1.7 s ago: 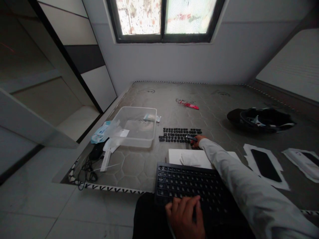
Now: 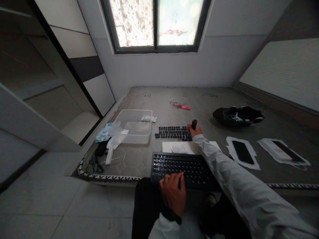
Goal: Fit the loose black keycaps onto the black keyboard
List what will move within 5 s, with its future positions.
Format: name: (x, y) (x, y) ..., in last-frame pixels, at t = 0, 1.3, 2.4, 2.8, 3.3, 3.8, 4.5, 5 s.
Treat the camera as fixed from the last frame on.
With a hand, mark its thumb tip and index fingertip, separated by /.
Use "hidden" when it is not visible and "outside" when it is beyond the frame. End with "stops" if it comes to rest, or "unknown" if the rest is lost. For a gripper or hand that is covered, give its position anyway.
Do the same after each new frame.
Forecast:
black-handled prying tool: (194, 125) (212, 168) (198, 167) (190, 173) (191, 184) (187, 175) (176, 188) (185, 173)
left hand: (181, 177)/(184, 174) (185, 186)/(183, 180) (182, 184)/(182, 180) (180, 183)/(180, 177) (178, 184)/(179, 179) (179, 183)/(180, 176) (174, 182)/(183, 180) (179, 182)/(182, 179)
right hand: (187, 123)/(187, 129) (207, 165)/(203, 173) (192, 165)/(190, 170) (182, 171)/(187, 181) (183, 185)/(188, 192) (178, 174)/(186, 184) (172, 188)/(169, 188) (179, 174)/(180, 178)

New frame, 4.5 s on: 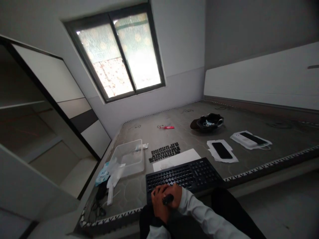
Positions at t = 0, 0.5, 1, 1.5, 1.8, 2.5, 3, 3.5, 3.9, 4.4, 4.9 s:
black-handled prying tool: (168, 199) (171, 182) (188, 196) (190, 197) (190, 197) (191, 198) (190, 198) (191, 198) (193, 199) (193, 205) (193, 204)
left hand: (167, 195)/(173, 190) (170, 193)/(172, 190) (170, 192)/(173, 189) (172, 193)/(172, 189) (172, 194)/(172, 189) (167, 196)/(167, 192) (167, 196)/(170, 194) (158, 186)/(161, 183) (168, 194)/(170, 191) (167, 200)/(166, 189) (166, 201)/(167, 193)
right hand: (164, 200)/(163, 201) (166, 184)/(169, 188) (190, 193)/(185, 184) (189, 193)/(185, 186) (190, 193)/(186, 186) (192, 195)/(186, 186) (191, 194)/(186, 187) (190, 192)/(186, 185) (191, 194)/(187, 186) (189, 204)/(186, 203) (189, 204)/(187, 202)

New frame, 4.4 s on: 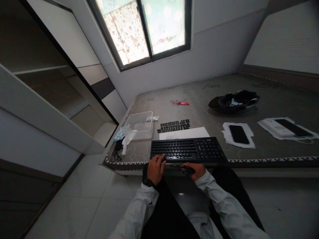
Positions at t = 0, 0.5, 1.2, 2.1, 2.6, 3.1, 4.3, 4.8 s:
black-handled prying tool: (187, 170) (188, 170) (189, 169) (194, 172) (190, 172) hidden (198, 158) (198, 158)
long black spacebar keycap: (174, 161) (174, 161) (177, 162) (180, 166) (179, 163) (184, 156) (176, 132) (176, 132)
left hand: (165, 162)/(166, 154) (164, 162)/(166, 157) (173, 165)/(174, 159) (171, 162)/(172, 163) (172, 161)/(173, 157) (178, 151)/(180, 149) (175, 131)/(174, 130) (175, 131)/(174, 130)
right hand: (184, 169)/(182, 167) (184, 168)/(182, 167) (186, 168)/(184, 166) (190, 166)/(184, 162) (184, 165)/(182, 160) unknown

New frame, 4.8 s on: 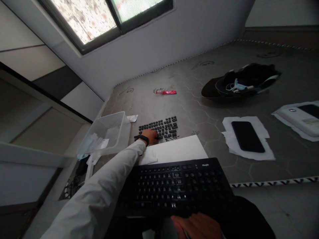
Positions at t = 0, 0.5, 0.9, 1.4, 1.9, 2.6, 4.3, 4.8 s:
black-handled prying tool: (186, 234) (186, 236) outside outside outside (122, 211) outside (115, 229)
left hand: (156, 140)/(155, 138) (155, 141)/(156, 138) (148, 137)/(148, 135) (114, 208)/(118, 199) (120, 226)/(118, 210) (125, 223)/(123, 208) unknown

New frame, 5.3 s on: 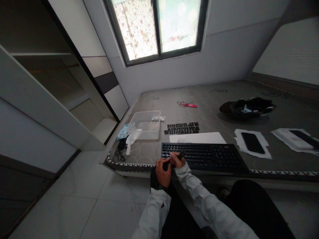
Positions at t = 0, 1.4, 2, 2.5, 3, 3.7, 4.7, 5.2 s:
black-handled prying tool: hidden (193, 179) (196, 178) (208, 174) (215, 168) (204, 168) (207, 167) (207, 167)
small black keycap: (166, 163) (169, 162) (198, 163) (212, 152) (214, 139) (187, 121) (186, 126) (186, 126)
left hand: (169, 163)/(169, 161) (166, 164)/(166, 160) (182, 172)/(181, 168) (194, 168)/(193, 166) (199, 161)/(203, 156) (176, 131)/(177, 130) (176, 135)/(176, 133) (177, 135)/(176, 133)

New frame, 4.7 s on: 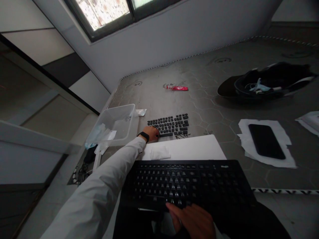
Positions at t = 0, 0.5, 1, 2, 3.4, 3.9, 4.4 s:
black-handled prying tool: (182, 233) (182, 234) outside outside (144, 200) (139, 197) (132, 199)
right hand: (173, 212)/(167, 206) (173, 212)/(168, 206) (173, 211)/(167, 206) (166, 236)/(164, 227) (130, 199)/(137, 199) (125, 199)/(132, 199) (118, 206)/(129, 201)

